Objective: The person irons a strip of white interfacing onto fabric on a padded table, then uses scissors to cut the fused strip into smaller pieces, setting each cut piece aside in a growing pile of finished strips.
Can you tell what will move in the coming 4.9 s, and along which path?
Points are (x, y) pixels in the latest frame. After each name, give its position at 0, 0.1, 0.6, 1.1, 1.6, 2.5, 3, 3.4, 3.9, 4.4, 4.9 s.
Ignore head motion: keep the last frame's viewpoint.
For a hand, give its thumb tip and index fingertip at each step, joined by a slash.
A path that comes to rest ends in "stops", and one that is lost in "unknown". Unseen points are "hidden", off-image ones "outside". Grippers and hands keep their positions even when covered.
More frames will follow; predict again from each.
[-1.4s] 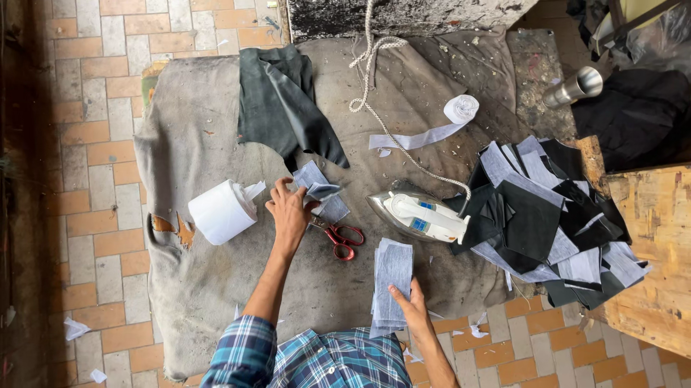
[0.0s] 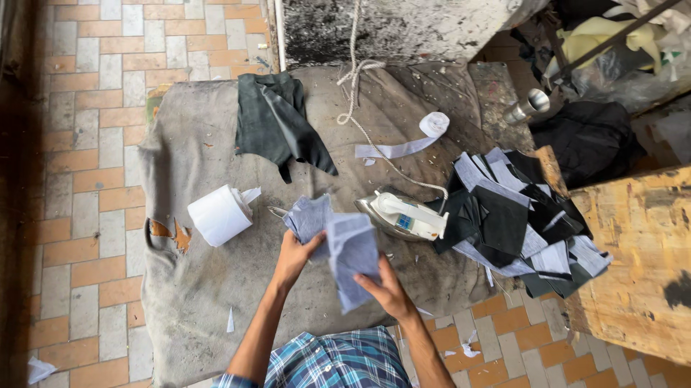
stack of pale blue interfacing strips: (353, 259) (328, 254) (321, 273) (342, 302) (356, 317) (411, 335) (473, 267) (474, 188) (473, 130) stops
white electric iron: (405, 216) (405, 216) (405, 216) (405, 216) (405, 216) (405, 216) (405, 216) (405, 216) (405, 216) (401, 213) (386, 214)
left hand: (323, 235)/(320, 224) (322, 251)/(320, 231) (313, 270)/(318, 263) (340, 286)/(349, 273) (361, 306)/(375, 289) (420, 316)/(442, 316) (441, 282)/(439, 286) (401, 290)/(396, 292) (386, 307)/(376, 306) (386, 318)/(357, 301) (382, 311)/(365, 292)
right hand: (359, 278)/(359, 254) (338, 269)/(342, 247) (332, 289)/(334, 258) (354, 317)/(353, 276) (385, 343)/(376, 341) (430, 308)/(414, 287) (534, 252)/(521, 242) (513, 175)/(510, 165) (494, 205)/(501, 190) (422, 232)/(424, 208) (404, 225)/(406, 206)

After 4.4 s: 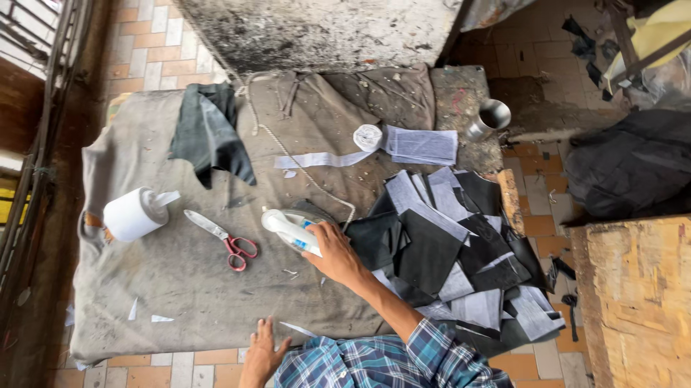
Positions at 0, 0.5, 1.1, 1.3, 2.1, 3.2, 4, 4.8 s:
white electric iron: (296, 232) (300, 229) (289, 234) (289, 228) (297, 217) (297, 217) hidden hidden
large dark fabric piece: (221, 140) (221, 140) (221, 140) (223, 135) (196, 317) outside outside outside
left hand: (293, 336)/(271, 313) (290, 328)/(284, 306) (239, 180)/(222, 148) (231, 156)/(222, 148) (150, 315)/(147, 319) outside outside outside
right hand: (306, 255)/(310, 229) (311, 243)/(315, 224) (289, 254)/(296, 240) (294, 237)/(306, 226) (355, 267)/(363, 258) outside outside outside

